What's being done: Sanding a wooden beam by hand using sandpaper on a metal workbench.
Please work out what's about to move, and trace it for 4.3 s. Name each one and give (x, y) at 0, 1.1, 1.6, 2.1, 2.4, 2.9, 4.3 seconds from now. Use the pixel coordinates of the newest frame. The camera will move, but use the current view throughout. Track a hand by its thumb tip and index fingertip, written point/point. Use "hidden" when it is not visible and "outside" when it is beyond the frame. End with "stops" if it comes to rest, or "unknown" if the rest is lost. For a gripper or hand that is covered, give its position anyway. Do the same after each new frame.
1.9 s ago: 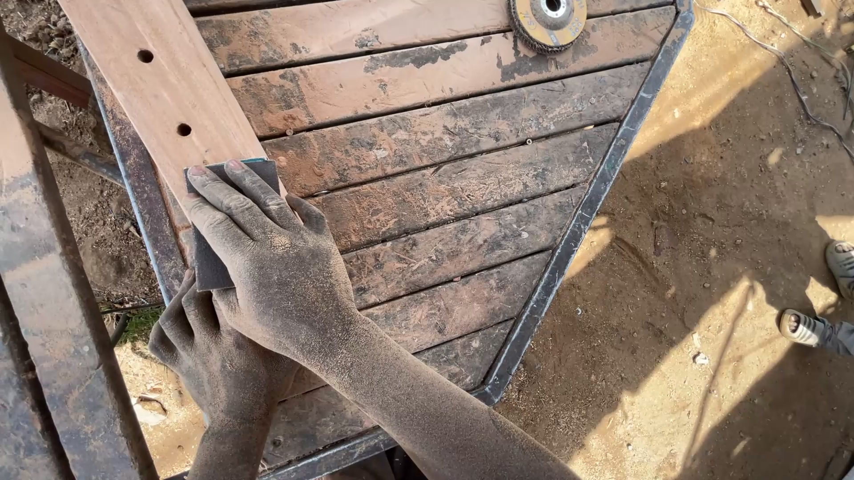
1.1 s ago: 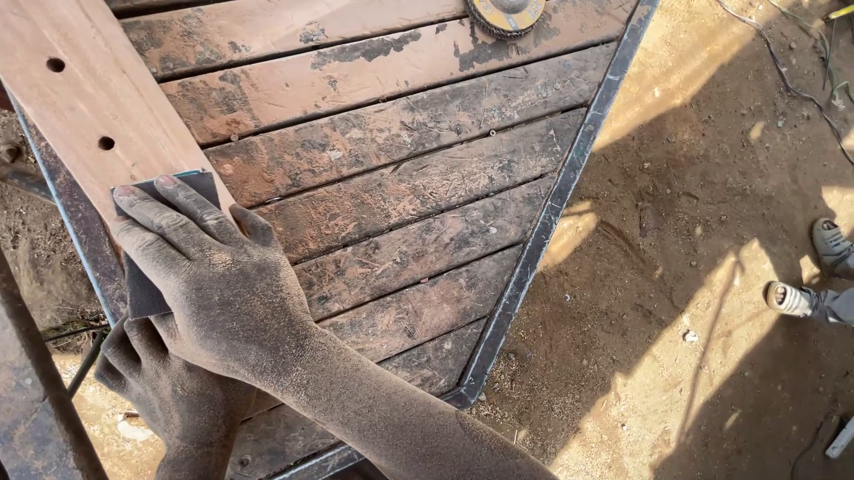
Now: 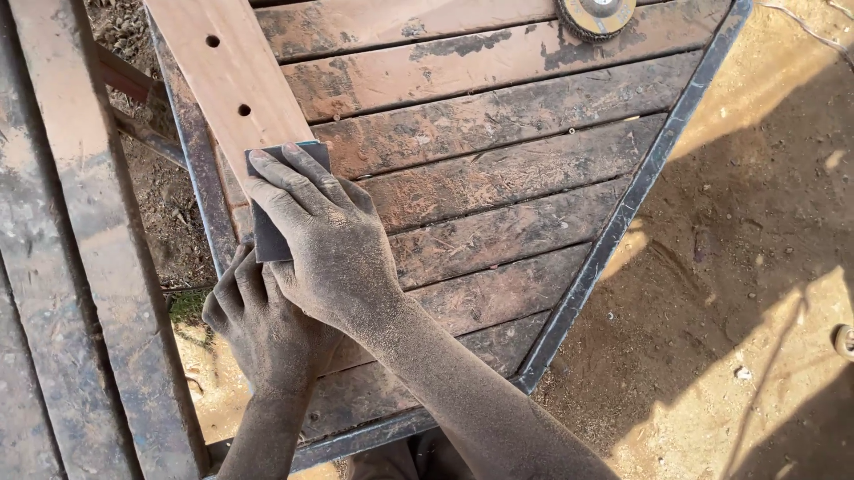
dark folded sandpaper: (288, 200) (284, 200) (285, 184) (532, 155) (519, 174) (524, 166) (517, 183)
left hand: (314, 283)/(274, 240) (248, 280)/(223, 235) (177, 180)/(210, 216) (203, 178)/(209, 223) (204, 183)/(210, 228) (200, 183)/(209, 228) (219, 190)/(205, 224)
right hand: (277, 258)/(245, 181) (268, 230)/(240, 174) (248, 202)/(233, 164) (500, 183)/(508, 130) (502, 218)/(504, 152) (511, 202)/(511, 147) (502, 220)/(504, 168)

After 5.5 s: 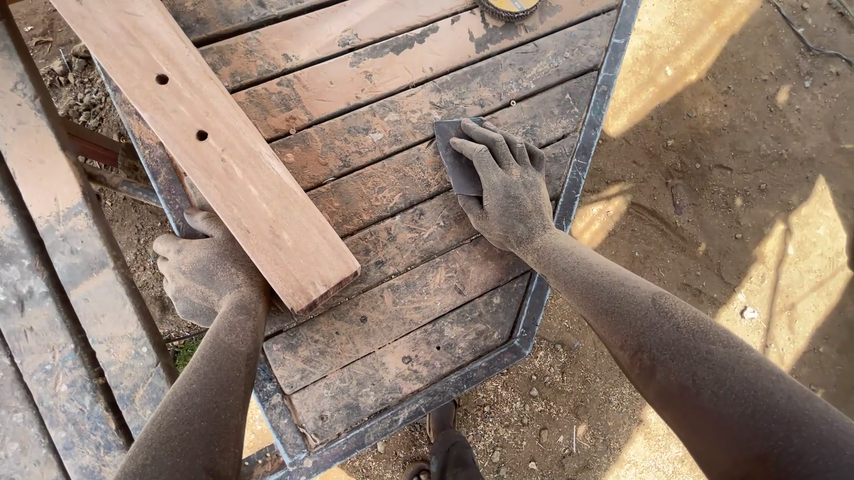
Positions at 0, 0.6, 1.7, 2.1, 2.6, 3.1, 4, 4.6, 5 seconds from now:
dark folded sandpaper: (464, 156) (463, 157) (463, 157) (463, 157) (464, 156) (459, 158) (272, 232) (127, 62) (159, 61)
left hand: (193, 213)/(186, 248) (189, 214)/(178, 247) (188, 217)/(182, 247) (186, 217)/(180, 246) (187, 216)/(179, 245) (187, 212)/(186, 243) (152, 185)/(170, 222) (165, 186)/(170, 222) (152, 179)/(173, 225)
right hand: (461, 190)/(450, 143) (464, 193)/(452, 145) (459, 189)/(451, 145) (462, 194)/(452, 145) (459, 186)/(452, 143) (460, 190)/(447, 143) (309, 283)/(237, 216) (156, 95)/(122, 83) (159, 116)/(86, 74)

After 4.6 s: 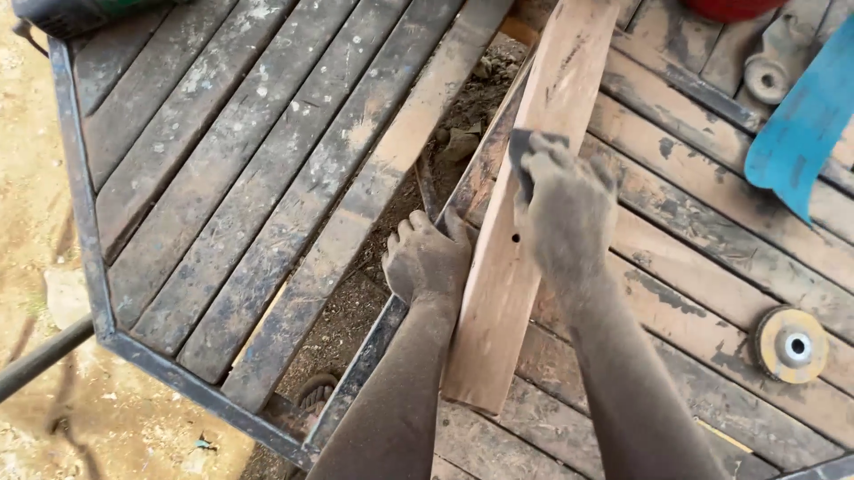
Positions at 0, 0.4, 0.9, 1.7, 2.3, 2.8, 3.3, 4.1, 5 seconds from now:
dark folded sandpaper: (536, 163) (565, 202) (565, 97) (582, 87) (606, 9) (620, 37) (627, 10) (628, 23) (574, 195)
left hand: (454, 216)/(427, 229) (455, 207)/(427, 232) (430, 200)/(420, 225) (426, 197)/(424, 221) (427, 198)/(422, 220) (427, 196)/(423, 219) (427, 201)/(422, 221) stops
right hand: (524, 189)/(519, 167) (522, 216)/(525, 169) (530, 103)/(550, 46) (551, 102)/(562, 60) (582, 18)/outside (582, 52)/(604, 12) (610, 32)/outside (608, 48)/(603, 8) (567, 211)/(554, 160)

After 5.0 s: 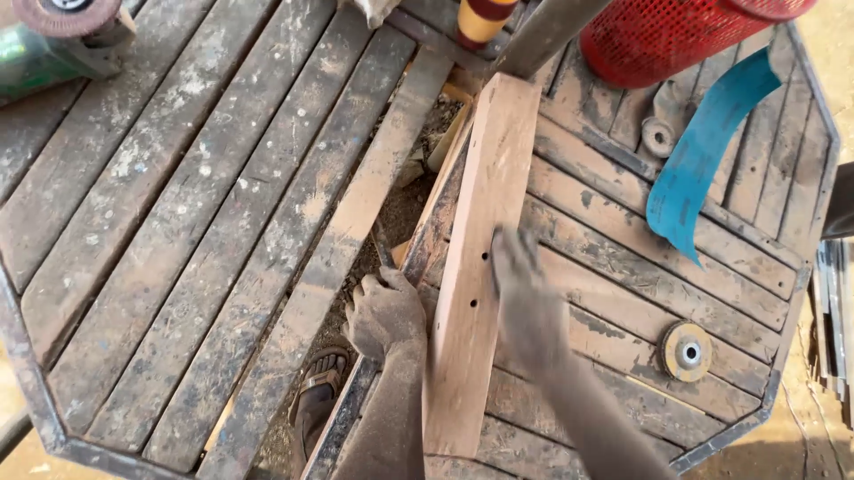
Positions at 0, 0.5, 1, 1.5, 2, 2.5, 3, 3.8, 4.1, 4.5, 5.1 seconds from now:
dark folded sandpaper: (514, 264) (497, 318) (500, 214) (515, 176) (514, 153) (508, 177) (524, 135) (521, 178) (526, 174) (531, 146) (496, 228)
right hand: (508, 276)/(495, 234) (470, 346)/(478, 302) (483, 246)/(480, 200) (497, 194)/(498, 146) (502, 180)/(503, 146) (502, 204)/(493, 164) (513, 150)/(509, 116) (516, 206)/(509, 176) (521, 201)/(507, 160) (519, 170)/(509, 138) (469, 250)/(472, 209)

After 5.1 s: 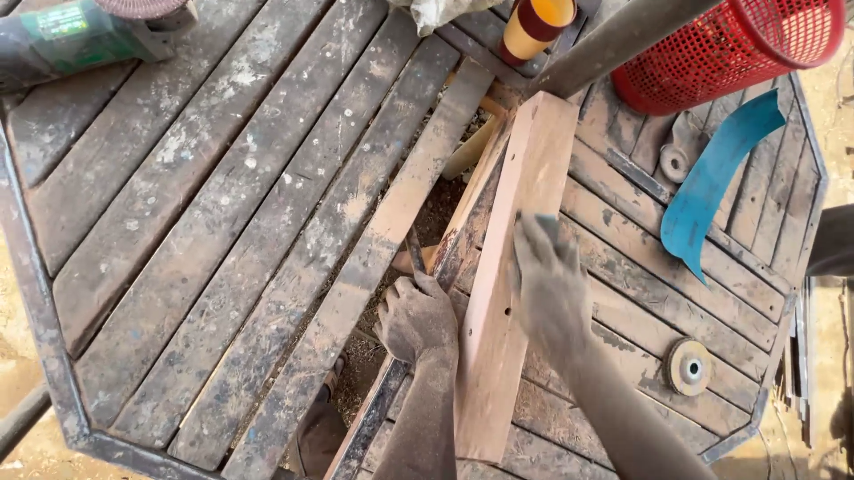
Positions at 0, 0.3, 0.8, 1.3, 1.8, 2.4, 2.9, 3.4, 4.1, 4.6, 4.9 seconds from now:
dark folded sandpaper: (538, 245) (552, 157) (547, 159) (507, 376) (553, 171) (528, 342) (530, 349) (524, 354) (551, 260) (560, 258) (589, 137)
right hand: (510, 265)/(514, 225) (528, 159)/(537, 131) (522, 168)/(530, 136) (485, 396)/(490, 351) (528, 180)/(536, 157) (505, 334)/(537, 310) (529, 318)/(542, 302) (514, 325)/(533, 335) (544, 218)/(552, 243) (546, 223)/(558, 240) (595, 97)/(590, 121)

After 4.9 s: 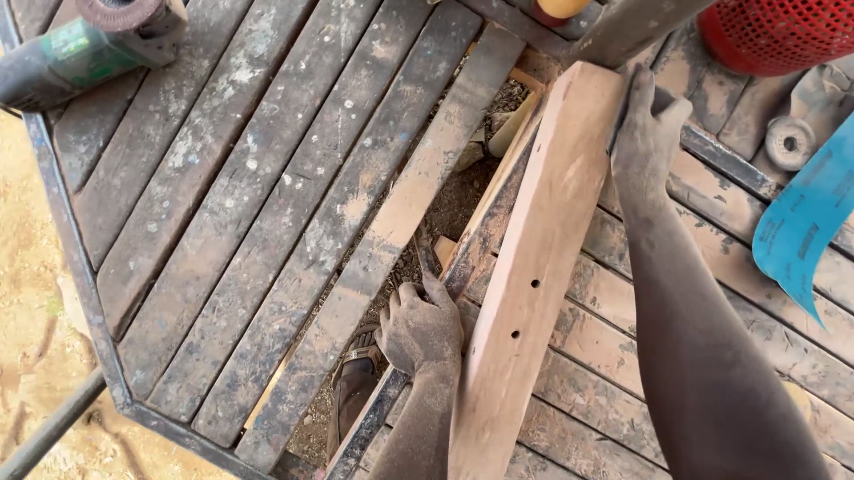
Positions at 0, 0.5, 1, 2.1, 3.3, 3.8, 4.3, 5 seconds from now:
dark folded sandpaper: (640, 120) (518, 395) (574, 218) (606, 110) (538, 219) (547, 209) (545, 226) (489, 381)
left hand: (423, 275)/(419, 291) (421, 278)/(412, 293) (421, 280)/(414, 297) (421, 279)/(417, 295) (416, 276)/(412, 288) (456, 266)/(445, 266) (513, 243)/(516, 198) (468, 400)/(476, 391)
right hand: (647, 68)/(647, 97) (517, 363)/(535, 383) (557, 181)/(578, 199) (604, 62)/(633, 90) (530, 178)/(591, 155) (540, 179)/(545, 189) (504, 284)/(513, 222) (484, 418)/(488, 388)

